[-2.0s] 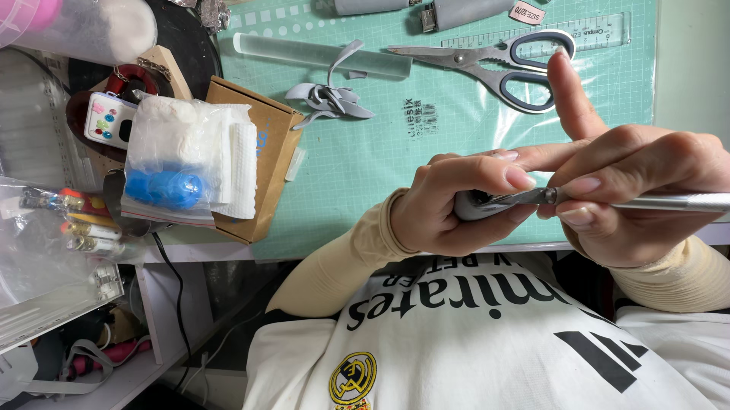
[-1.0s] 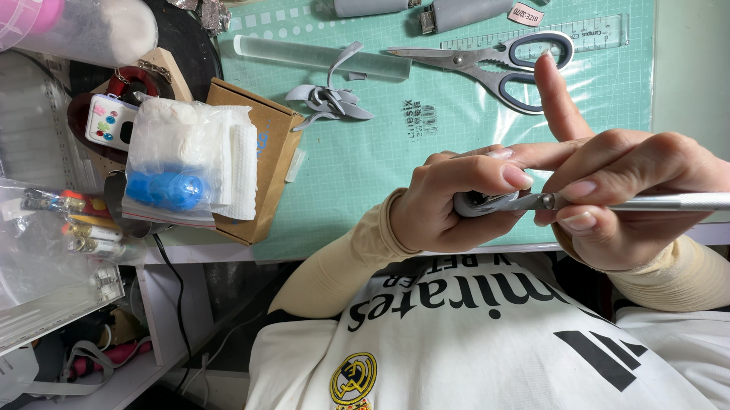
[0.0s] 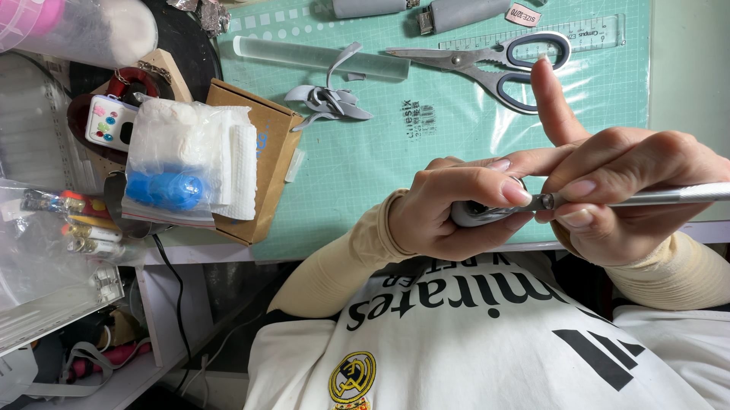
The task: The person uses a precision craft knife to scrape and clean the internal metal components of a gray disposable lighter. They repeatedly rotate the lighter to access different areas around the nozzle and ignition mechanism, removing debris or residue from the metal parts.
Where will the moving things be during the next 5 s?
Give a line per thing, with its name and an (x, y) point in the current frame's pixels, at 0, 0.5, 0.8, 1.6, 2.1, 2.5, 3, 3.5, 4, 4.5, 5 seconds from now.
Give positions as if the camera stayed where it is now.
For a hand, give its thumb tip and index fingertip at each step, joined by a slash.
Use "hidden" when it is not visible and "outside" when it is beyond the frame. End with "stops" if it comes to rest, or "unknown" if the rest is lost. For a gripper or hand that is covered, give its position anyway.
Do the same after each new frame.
gray lighter with metal top: (476, 213) (476, 213) (475, 194) (486, 192) (486, 194) (480, 201) (479, 207) (484, 202) (483, 204) (483, 201) (485, 185)
silver precision craft knife: (633, 198) (651, 184) (654, 183) (629, 198) (629, 198) (631, 200) (639, 195) (653, 197) (645, 194) (644, 187) (645, 178)
left hand: (521, 220)/(517, 201) (515, 223)/(503, 194) (515, 196)/(490, 163) (524, 191)/(516, 166) (522, 192)/(518, 168) (520, 200)/(518, 175) (523, 205)/(521, 183) (524, 205)/(519, 180) (522, 208)/(518, 183) (530, 201)/(523, 172) (524, 192)/(515, 150)
right hand: (575, 199)/(595, 188) (604, 181)/(610, 178) (628, 183)/(629, 173) (578, 194)/(580, 183) (570, 194)/(580, 185) (566, 198)/(585, 187) (589, 191)/(608, 183) (616, 203)/(625, 189) (596, 192)/(605, 190) (593, 181)/(603, 179) (603, 170)/(614, 165)

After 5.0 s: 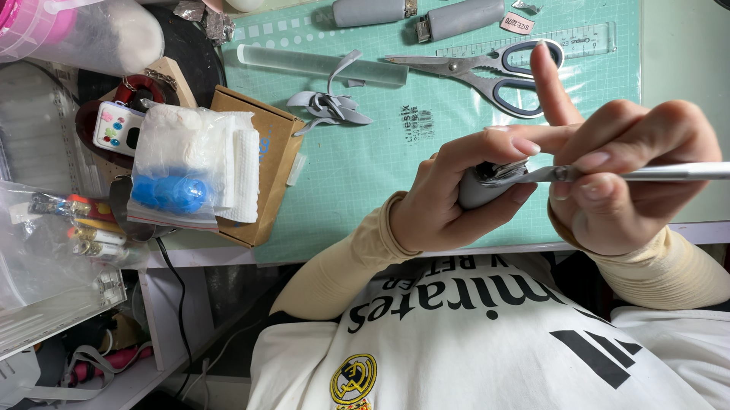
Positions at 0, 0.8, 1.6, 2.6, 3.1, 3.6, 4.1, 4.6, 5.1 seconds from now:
gray lighter with metal top: (486, 182) (488, 182) (488, 184) (487, 184) (492, 182) (390, 112) (276, 94) (244, 94) (275, 88)
silver precision craft knife: (643, 173) (638, 173) (637, 172) (637, 172) (640, 173) (646, 85) (549, 78) (446, 61) (479, 49)
left hand: (525, 189)/(515, 147) (526, 187)/(523, 150) (529, 186)/(532, 152) (529, 187)/(528, 147) (526, 184)/(527, 141) (431, 109)/(376, 64) (309, 73)/(223, 52) (271, 71)/(199, 52) (316, 70)/(252, 46)
right hand: (602, 166)/(613, 162) (593, 170)/(600, 166) (597, 169)/(607, 166) (590, 166)/(602, 163) (601, 165)/(613, 164) (567, 46)/(594, 60) (456, 45)/(480, 59) (366, 53)/(397, 69) (402, 25)/(400, 20)

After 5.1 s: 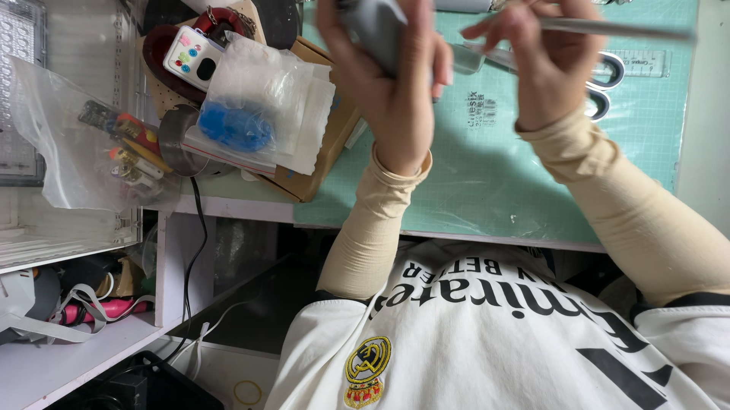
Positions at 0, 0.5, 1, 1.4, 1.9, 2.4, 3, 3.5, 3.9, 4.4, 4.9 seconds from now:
gray lighter with metal top: (378, 28) (568, 84) (557, 106) (550, 114) (552, 116) (557, 130) (559, 127) (550, 129) stops
silver precision craft knife: (582, 26) (656, 96) (701, 124) (705, 94) (708, 158) (702, 163) (698, 169) (716, 148) (697, 155) (688, 164) (681, 172)
left hand: (427, 15)/outside (586, 129)/outside (579, 147)/(556, 20) (587, 155)/(575, 46) (566, 142)/(568, 79) (570, 154)/(580, 112) (572, 154)/(590, 116) (574, 139)/(579, 83) (571, 133)/(580, 71) (573, 135)/(581, 76) (575, 137)/(584, 81)
right hand: outside (578, 94)/(626, 24) (683, 104)/outside (722, 118)/(729, 79) (674, 143)/(679, 117) (680, 138)/(693, 135) (670, 137)/(680, 146) (697, 115)/(702, 126) (677, 118)/(695, 128) (660, 125)/(689, 134) (658, 134)/(678, 146)

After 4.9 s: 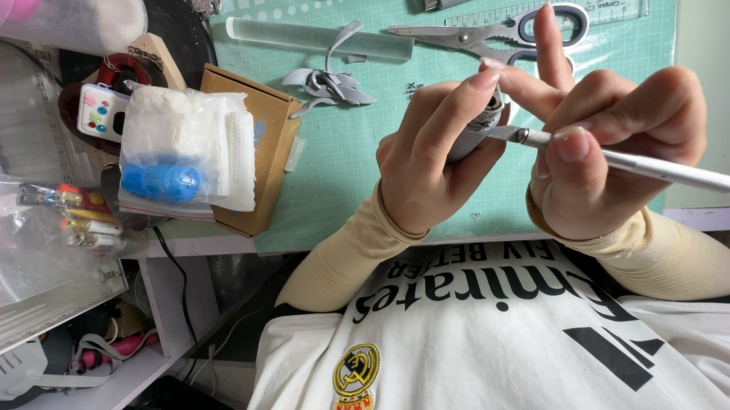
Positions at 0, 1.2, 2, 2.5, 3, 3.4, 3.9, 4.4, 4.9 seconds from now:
gray lighter with metal top: (476, 129) (479, 109) (483, 113) (480, 115) (482, 133) (482, 133) (480, 132) stops
silver precision craft knife: (616, 161) (628, 134) (630, 138) (632, 137) (619, 148) (619, 152) (620, 155) (618, 161) (616, 162)
left hand: (507, 126)/(487, 76) (517, 112)/(480, 51) (516, 114)/(499, 56) (508, 122)/(462, 59) (513, 127)/(488, 77) (519, 133)/(487, 80) (518, 138)/(482, 77) (517, 128)/(472, 81) (512, 126)/(467, 90)
right hand: (582, 122)/(613, 128) (591, 97)/(620, 99) (597, 106)/(625, 105) (594, 106)/(622, 105) (584, 121)/(613, 123) (583, 122)/(615, 123) (585, 127)/(612, 128) (583, 130)/(611, 135) (585, 128)/(613, 137)

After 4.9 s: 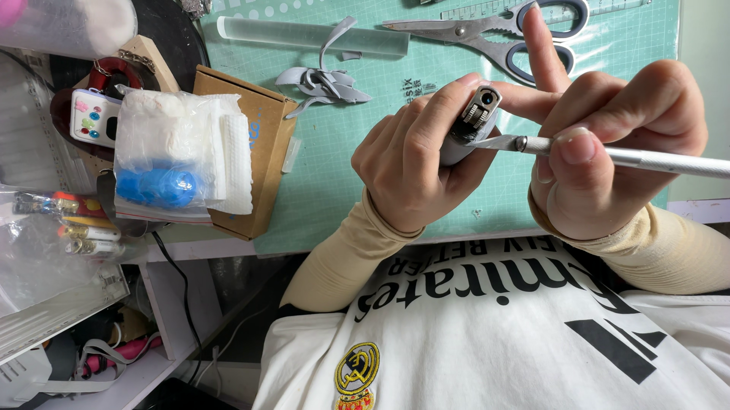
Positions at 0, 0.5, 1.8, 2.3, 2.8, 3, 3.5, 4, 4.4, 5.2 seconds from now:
gray lighter with metal top: (468, 128) (468, 125) (486, 94) (486, 98) (486, 100) (484, 101) (487, 108) (495, 123) (495, 138) (495, 156)
silver precision craft knife: (611, 156) (614, 157) (643, 129) (641, 134) (641, 137) (638, 142) (644, 151) (658, 157) (659, 169) (675, 163)
left hand: (506, 121)/(459, 85) (505, 113)/(463, 65) (525, 126)/(478, 48) (525, 133)/(477, 57) (524, 131)/(475, 58) (515, 127)/(471, 63) (515, 134)/(474, 66) (524, 164)/(497, 69) (517, 186)/(502, 83) (503, 202)/(514, 111)
right hand: (579, 122)/(607, 131) (585, 125)/(609, 129) (625, 97)/(639, 91) (623, 108)/(639, 94) (620, 103)/(644, 98) (613, 108)/(634, 106) (624, 116)/(638, 119) (640, 139)/(645, 135) (639, 153)/(647, 140) (648, 142)/(638, 160)

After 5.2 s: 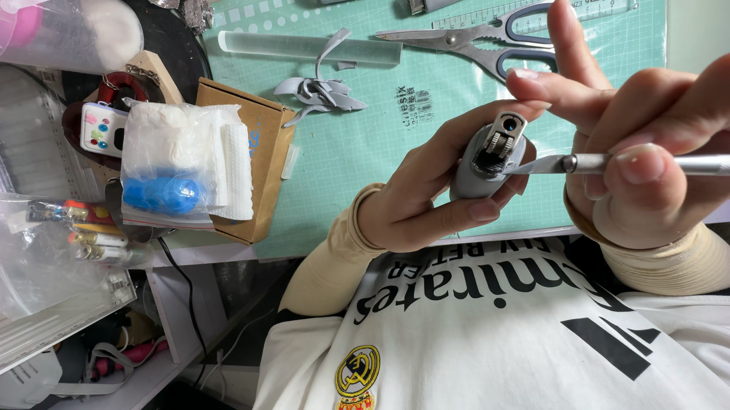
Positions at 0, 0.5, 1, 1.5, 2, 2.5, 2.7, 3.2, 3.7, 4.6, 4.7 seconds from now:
gray lighter with metal top: (487, 159) (480, 163) (464, 162) (464, 166) (462, 172) (454, 176) (452, 147) (474, 145) (468, 149) (447, 139) (449, 143)
silver precision craft knife: (657, 165) (652, 166) (634, 174) (639, 173) (650, 171) (663, 142) (691, 95) (652, 142) (677, 140) (663, 121) (661, 128)
left hand: (495, 204)/(504, 115) (476, 226)/(511, 113) (476, 196)/(493, 130) (469, 201)/(498, 128) (464, 207)/(501, 139) (450, 214)/(495, 123) (451, 183)/(466, 77) (473, 180)/(483, 114) (443, 159)/(485, 120) (454, 156)/(459, 85) (456, 161)/(458, 94)
right hand: (630, 145)/(623, 162) (618, 140)/(636, 119) (586, 154)/(680, 72) (604, 147)/(620, 129) (626, 135)/(629, 161) (694, 117)/(658, 137) outside/(656, 76) (529, 121)/(588, 82) (569, 112)/(618, 77) outside/(655, 91) (660, 125)/(631, 103)

